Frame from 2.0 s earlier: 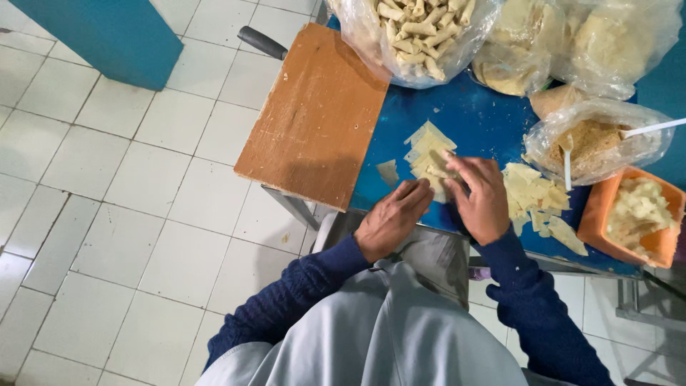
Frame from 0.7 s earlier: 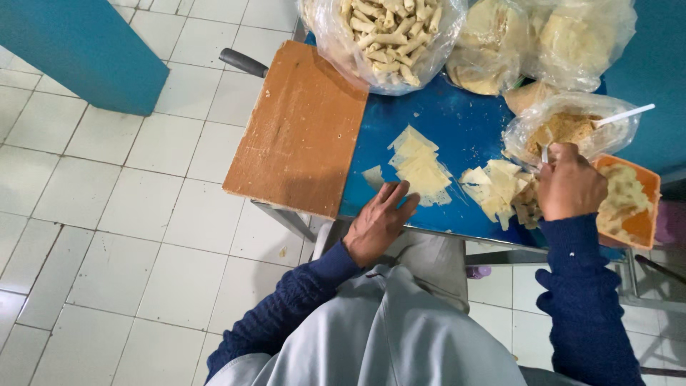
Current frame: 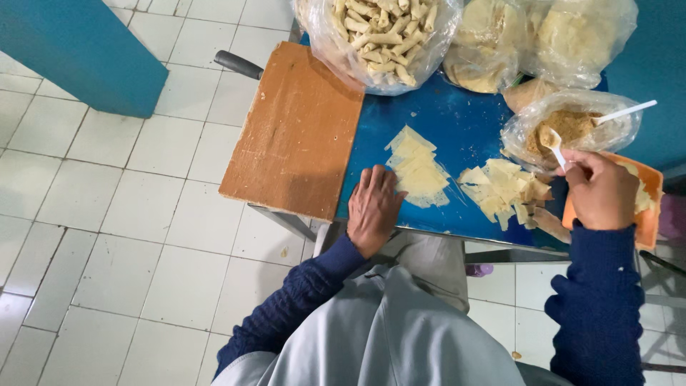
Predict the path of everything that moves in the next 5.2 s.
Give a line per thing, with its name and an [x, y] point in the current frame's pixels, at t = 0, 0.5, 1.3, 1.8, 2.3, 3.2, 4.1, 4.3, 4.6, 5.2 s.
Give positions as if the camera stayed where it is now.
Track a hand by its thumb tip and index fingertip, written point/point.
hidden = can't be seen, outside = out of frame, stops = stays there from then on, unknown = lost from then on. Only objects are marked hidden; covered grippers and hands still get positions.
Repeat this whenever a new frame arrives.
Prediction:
small white plastic spoon: [556, 149] [445, 188] [440, 194] [562, 127] [549, 152] stops
left hand: [404, 195]/[394, 177] [405, 193]/[402, 184] [413, 203]/[417, 185] [413, 193]/[410, 186] [413, 192]/[411, 187] [424, 202]/[419, 188] [416, 185]/[419, 184] [419, 192]/[417, 187] [417, 181]/[418, 182] [414, 198]/[420, 185]
right hand: [569, 164]/[566, 156] [473, 203]/[464, 189] [469, 218]/[455, 198] [571, 155]/[572, 139] [446, 199]/[455, 195] [439, 203]/[437, 193] [433, 192]/[433, 187] [430, 191]/[432, 185] [430, 190]/[433, 185] [441, 202]/[436, 186]

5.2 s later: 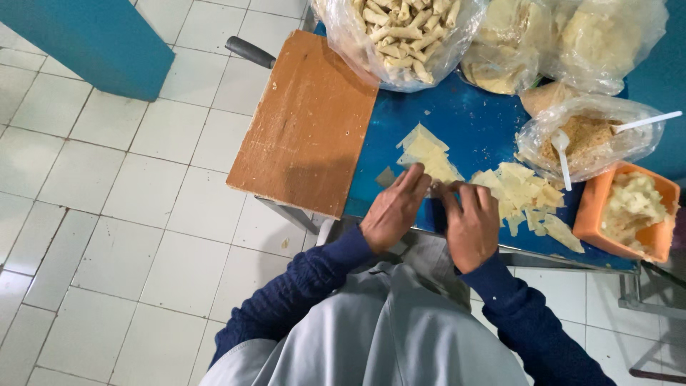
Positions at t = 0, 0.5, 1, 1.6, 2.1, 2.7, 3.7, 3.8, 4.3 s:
small white plastic spoon: [563, 159] [563, 159] [563, 159] [564, 160] [562, 151] [566, 157] [484, 169] [465, 172] [452, 182]
pastry wrapper roll: [435, 187] [436, 162] [440, 160] hidden hidden hidden hidden hidden hidden
left hand: [422, 197]/[428, 185] [423, 207]/[428, 193] [418, 211]/[428, 193] [418, 192]/[412, 180] [417, 186]/[408, 167] [418, 184]/[417, 170] [413, 183]/[417, 163] stops
right hand: [448, 203]/[444, 186] [460, 177]/[443, 150] [443, 166]/[440, 155] [580, 151]/[581, 147] [571, 172]/[577, 165] [575, 170]/[575, 168] [506, 185]/[503, 173] [489, 187]/[485, 175] [472, 193]/[469, 184]

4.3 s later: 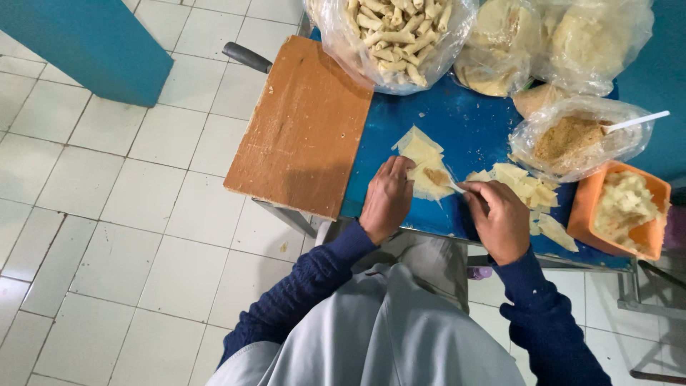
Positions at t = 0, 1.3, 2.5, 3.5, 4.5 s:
small white plastic spoon: [448, 183] [565, 148] stops
left hand: [408, 182]/[411, 167] [410, 179]/[415, 170] [427, 207]/[426, 182] [428, 186]/[425, 181] [429, 177]/[428, 176]
right hand: [467, 194]/[465, 185] [454, 192]/[464, 187] [443, 191]/[444, 187] [441, 185]/[443, 179] [439, 180]/[442, 172]

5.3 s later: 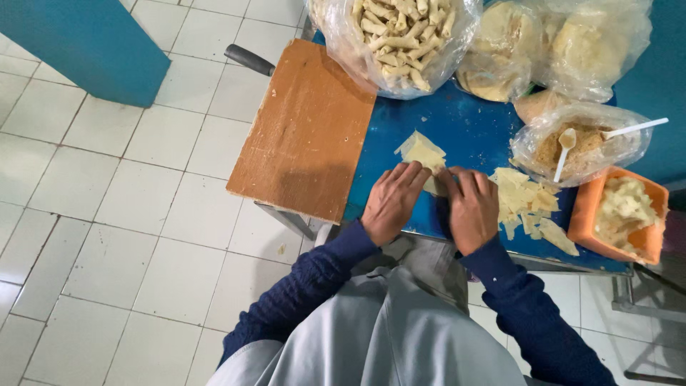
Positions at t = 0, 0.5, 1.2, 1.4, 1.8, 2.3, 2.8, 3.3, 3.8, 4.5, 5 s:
small white plastic spoon: [564, 153] [564, 153] [563, 152] [563, 152] [562, 152] [565, 154] [554, 159] [481, 191] [458, 192] [536, 172] [574, 155]
pastry wrapper roll: [435, 180] [437, 164] [456, 20] hidden hidden hidden hidden hidden hidden hidden hidden
left hand: [416, 191]/[427, 173] [417, 201]/[428, 185] [418, 200]/[431, 182] [418, 200]/[431, 182] [418, 197]/[427, 184] [415, 179]/[406, 163] [409, 171]/[406, 169] [411, 183]/[411, 171] [416, 190]/[436, 178] [415, 186]/[417, 165] [411, 184]/[424, 166]
right hand: [449, 190]/[442, 170] [445, 174]/[442, 153] [508, 63]/[506, 40] [557, 81]/[544, 76] [568, 169]/[580, 166] [566, 171]/[568, 166] [561, 179]/[564, 173] [503, 218]/[498, 200] [487, 213]/[474, 196] [559, 199]/[555, 186] [461, 198]/[467, 186]

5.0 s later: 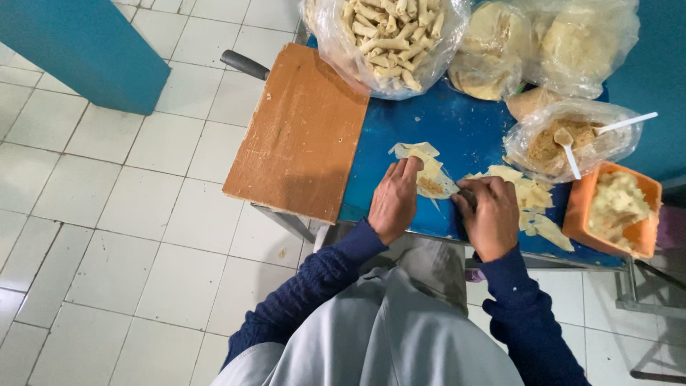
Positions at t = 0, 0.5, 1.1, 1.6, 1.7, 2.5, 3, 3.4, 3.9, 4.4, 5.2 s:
pastry wrapper roll: [433, 182] [432, 183] [431, 183] [432, 186] [432, 186] [433, 187] [434, 184] [430, 188] [432, 189] [433, 184] [430, 168]
left hand: [407, 184]/[420, 166] [414, 180]/[422, 166] [416, 188]/[421, 166] [429, 189]/[426, 178] [433, 193]/[429, 180] [422, 185]/[428, 182] [423, 183]/[431, 181] [426, 196]/[429, 186] [424, 191]/[423, 191] [424, 184]/[428, 176] [424, 184]/[424, 162]
right hand: [457, 197]/[463, 185] [453, 199]/[451, 181] [451, 200]/[452, 177] [446, 195]/[442, 184] [445, 193]/[441, 183] [440, 196]/[441, 187] [443, 187]/[444, 181] [437, 190]/[438, 185] [438, 197]/[439, 191] [447, 195]/[439, 183] [445, 182]/[439, 167]

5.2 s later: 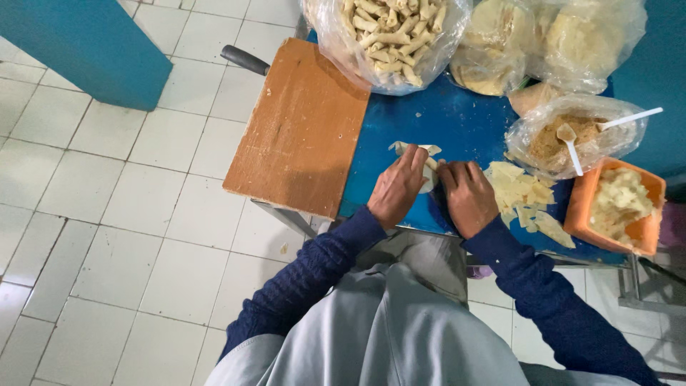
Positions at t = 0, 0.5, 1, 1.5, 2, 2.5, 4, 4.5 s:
pastry wrapper roll: [432, 164] [451, 174] [450, 181] [447, 189] [445, 197] [433, 200] [403, 62] [403, 62]
torn pastry wrapper strip: [416, 148] [416, 148] [416, 148] [416, 148] [416, 148] [416, 148] [410, 154] [446, 137]
thin pastry wrapper scrap: hidden hidden hidden [423, 170] [423, 170] [423, 170] [407, 184] [422, 189]
left hand: [426, 180]/[426, 158] [442, 177]/[450, 158] [440, 180]/[447, 173] [435, 184]/[444, 179] [435, 194]/[439, 190] [419, 196]/[417, 194] [394, 182]/[396, 165] [411, 186]/[413, 172]
right hand: [447, 179]/[441, 163] [465, 187]/[457, 169] [457, 196]/[462, 174] [450, 197]/[459, 183] [447, 202]/[454, 191] [431, 205]/[433, 192] [420, 158]/[414, 145] [462, 134]/[456, 132]

